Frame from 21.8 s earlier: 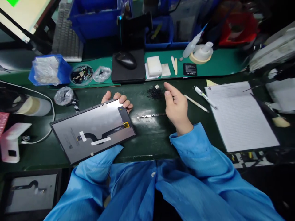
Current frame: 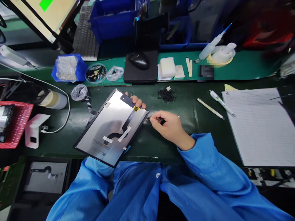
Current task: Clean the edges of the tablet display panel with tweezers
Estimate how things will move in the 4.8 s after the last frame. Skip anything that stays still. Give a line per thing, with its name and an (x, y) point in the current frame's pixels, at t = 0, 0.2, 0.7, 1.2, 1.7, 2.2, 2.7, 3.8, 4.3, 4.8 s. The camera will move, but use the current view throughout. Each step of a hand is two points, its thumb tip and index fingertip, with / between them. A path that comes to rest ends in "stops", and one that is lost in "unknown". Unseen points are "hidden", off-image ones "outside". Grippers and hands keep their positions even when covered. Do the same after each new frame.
tablet display panel with flex cable: (112, 128) (114, 129) (118, 131) (118, 129) (117, 131) (116, 131) (118, 132) (134, 136) (131, 140) (130, 140)
left hand: (124, 97)/(131, 102) (123, 95)/(131, 103) (125, 96)/(135, 106) (123, 95)/(134, 106) (123, 95)/(133, 105) (120, 97)/(131, 104) (121, 96)/(131, 102) (129, 94)/(140, 104) (127, 94)/(143, 109) (126, 95)/(144, 110)
right hand: (152, 120)/(152, 123) (154, 115)/(152, 113) (152, 115)/(152, 117) (153, 118)/(152, 120) (153, 120)/(153, 123) (151, 122)/(152, 126) (158, 111)/(157, 110) (150, 121)/(154, 123) (151, 118)/(154, 124) (160, 106)/(156, 101)

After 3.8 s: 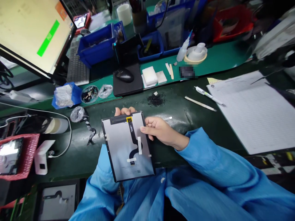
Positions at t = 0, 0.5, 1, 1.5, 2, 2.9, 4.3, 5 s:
tablet display panel with flex cable: (128, 147) (125, 151) (125, 152) (124, 152) (123, 151) (124, 151) hidden hidden
left hand: (118, 109)/(129, 116) (117, 110)/(131, 121) stops
right hand: (139, 130)/(145, 131) (139, 127)/(145, 131) (146, 114)/(144, 110) (143, 121)/(146, 123) (144, 123)/(146, 126) (142, 122)/(143, 120) (144, 125)/(147, 130) (143, 130)/(145, 134)

